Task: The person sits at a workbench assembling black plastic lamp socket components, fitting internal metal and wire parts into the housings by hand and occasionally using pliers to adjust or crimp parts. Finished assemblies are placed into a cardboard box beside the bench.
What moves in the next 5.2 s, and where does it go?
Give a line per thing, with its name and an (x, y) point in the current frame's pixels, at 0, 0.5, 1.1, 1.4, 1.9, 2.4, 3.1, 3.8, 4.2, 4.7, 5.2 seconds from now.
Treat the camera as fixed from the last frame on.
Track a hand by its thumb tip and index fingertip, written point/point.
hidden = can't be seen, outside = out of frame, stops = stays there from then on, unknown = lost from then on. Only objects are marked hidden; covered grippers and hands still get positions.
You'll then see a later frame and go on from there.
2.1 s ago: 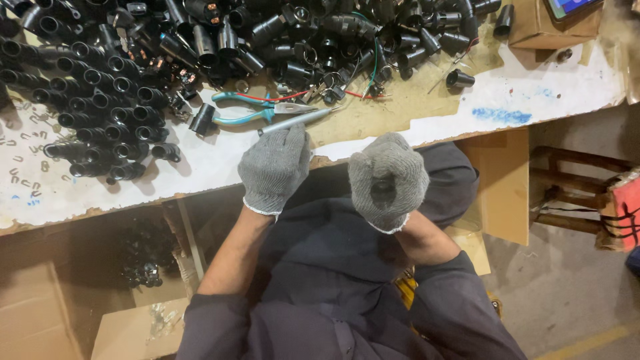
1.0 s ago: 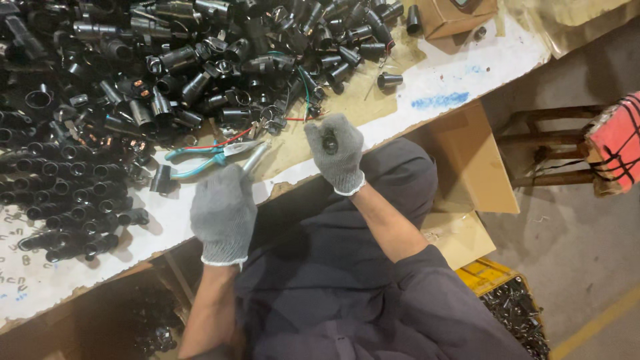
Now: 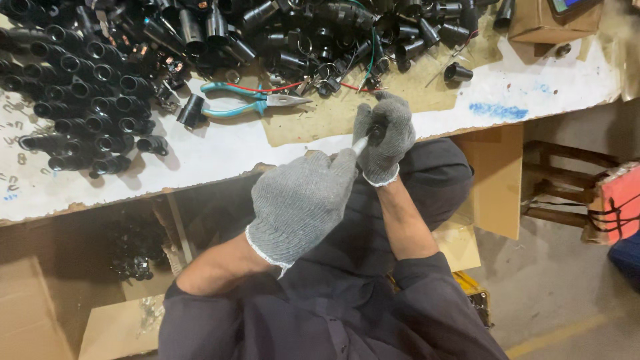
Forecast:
gray pointed awl tool: (355, 150) (360, 155) (362, 162) (362, 161) (364, 149) (363, 150) (362, 152) (371, 153) (376, 154) (363, 152) (373, 148)
black plastic socket housing: (376, 132) (375, 135) (374, 137) (374, 137) (378, 136) (374, 136) (363, 126) (380, 125) (381, 124) (397, 125) (389, 133)
left hand: (341, 168)/(344, 158) (354, 181)/(355, 166) (360, 193)/(367, 168) (362, 190)/(364, 174) (361, 176)/(365, 155) (354, 157)/(351, 157) (357, 173)/(359, 144) (366, 166)/(364, 164) (380, 162)/(374, 151) (352, 185)/(364, 151) (361, 186)/(375, 148)
right hand: (361, 105)/(377, 107) (358, 106)/(374, 114) (361, 106)/(371, 119) (361, 107)/(373, 118) (363, 111)/(372, 119) (356, 121)/(370, 120) (361, 102)/(360, 109) (366, 105)/(377, 115) (368, 100)/(380, 112) (375, 94)/(399, 101) (368, 107)/(392, 110)

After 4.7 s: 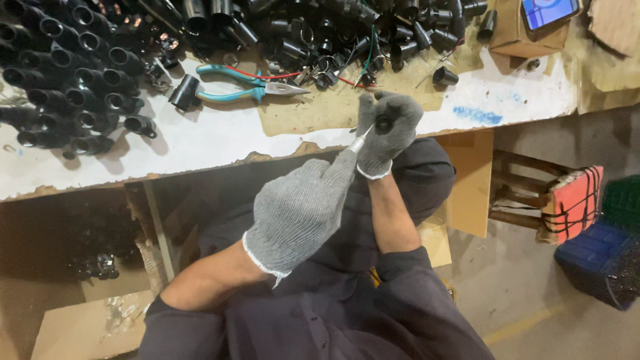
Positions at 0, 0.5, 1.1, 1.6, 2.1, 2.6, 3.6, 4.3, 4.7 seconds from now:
gray pointed awl tool: (356, 146) (365, 141) (347, 115) (334, 96) (327, 93) (336, 92) stops
black plastic socket housing: (384, 124) (378, 130) (372, 110) (467, 116) (416, 91) (418, 91) stops
small metal insert with spring: hidden hidden hidden (389, 113) (389, 113) (382, 105) (366, 107) (357, 109) (351, 109)
left hand: (341, 179)/(355, 146) (349, 181)/(364, 144) (352, 145)/(352, 139) (309, 128)/(325, 97) (304, 113)/(313, 93) (313, 114)/(311, 99) (311, 119)/(308, 102) (348, 122)/(344, 104) (345, 113)/(344, 93)
right hand: (364, 93)/(387, 100) (358, 104)/(380, 108) (355, 96)/(372, 103) (460, 85)/(474, 94) (405, 111)/(419, 87) (379, 108)/(391, 111) (379, 116)/(364, 106) (366, 113)/(361, 111) (356, 115)/(355, 109)

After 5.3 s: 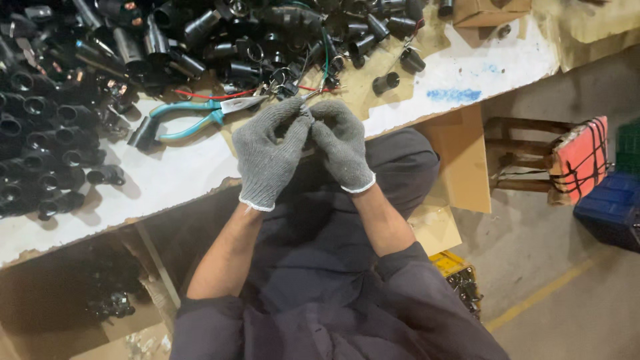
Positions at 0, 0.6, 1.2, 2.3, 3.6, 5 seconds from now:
small metal insert with spring: (306, 115) (328, 106) (323, 109) (319, 116) (238, 122) (245, 120)
black plastic socket housing: (62, 205) (62, 205) (62, 205) (62, 205) (62, 205) (48, 191)
left hand: (304, 119)/(297, 100) (299, 113)/(293, 95) (317, 125)/(312, 111) (313, 135)/(309, 118) (243, 127)/(233, 120) (255, 127)/(244, 116)
right hand: (314, 127)/(312, 114) (340, 112)/(330, 95) (326, 120)/(338, 77) (324, 120)/(316, 93) (285, 225)/(279, 221) (77, 196)/(54, 195)

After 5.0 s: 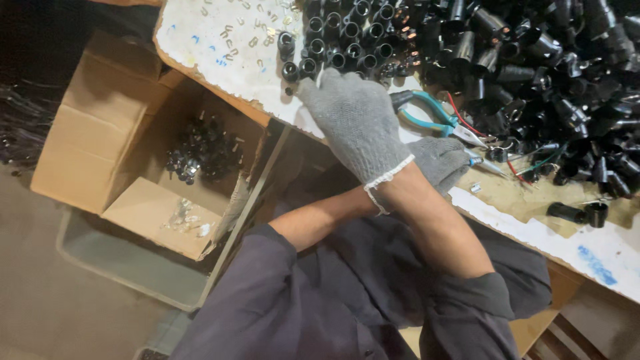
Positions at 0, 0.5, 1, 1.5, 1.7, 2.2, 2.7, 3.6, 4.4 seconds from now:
small metal insert with spring: (473, 160) (471, 163) (454, 154) (459, 169) (476, 205) (485, 220) (484, 222) hidden (476, 205)
black plastic socket housing: (309, 86) (434, 247) (498, 212) (498, 210) (492, 212) hidden hidden hidden hidden
left hand: (459, 166)/(466, 154) (456, 172)/(466, 157) (440, 155)/(447, 147) (449, 164)/(455, 157) (467, 196)/(465, 188) (486, 212)/(470, 204) (490, 209)/(474, 208) (480, 230)/(495, 221) (477, 208)/(480, 196)
right hand: (319, 104)/(313, 93) (432, 253)/(445, 236) (525, 206)/(493, 183) (518, 205)/(500, 193) (515, 203)/(501, 199) (512, 215)/(476, 210) (516, 212)/(490, 198) (507, 196)/(485, 201) (465, 208)/(467, 196)

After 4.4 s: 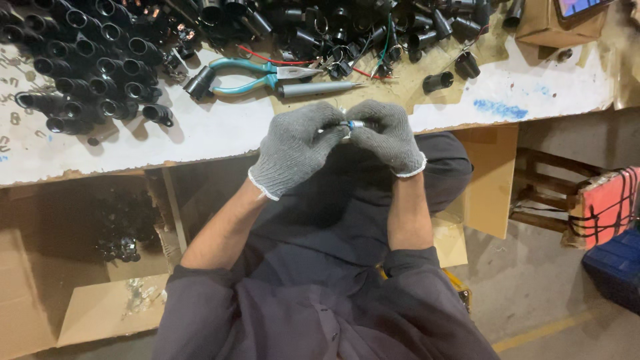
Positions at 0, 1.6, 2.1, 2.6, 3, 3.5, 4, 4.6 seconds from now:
right hand: (352, 132)/(349, 119) (327, 136)/(325, 130) (321, 129)/(315, 121) (319, 127)/(316, 126) (320, 135)/(321, 129) (355, 124)/(342, 110) (350, 123)/(336, 118) (323, 151)/(314, 151)

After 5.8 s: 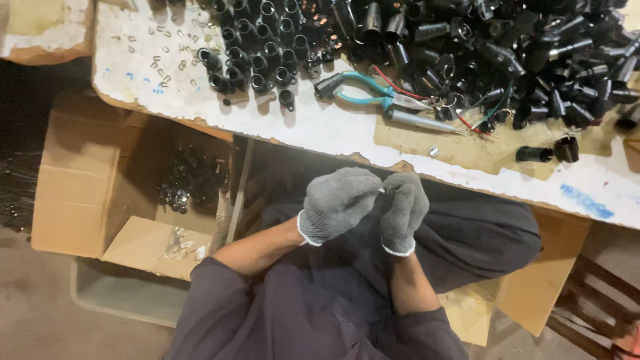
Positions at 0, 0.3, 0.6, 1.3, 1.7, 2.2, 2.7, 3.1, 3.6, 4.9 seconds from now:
black plastic socket housing: hidden hidden hidden hidden hidden hidden (432, 84) (463, 113) (472, 208) hidden
left hand: (373, 191)/(378, 181) (383, 203)/(392, 193) (379, 201)/(386, 193) (387, 214)/(403, 209) (382, 194)/(386, 176) (321, 111)/(319, 93) (361, 140)/(369, 130) (362, 140)/(369, 129) (360, 136)/(365, 128) (365, 143)/(372, 134)
right hand: (408, 185)/(387, 187) (409, 188)/(388, 188) (406, 186)/(381, 194) (404, 188)/(382, 194) (407, 179)/(374, 166) (413, 170)/(416, 162) (420, 96)/(439, 73) (441, 117)/(478, 108) (458, 168)/(479, 186) (393, 141)/(395, 149)

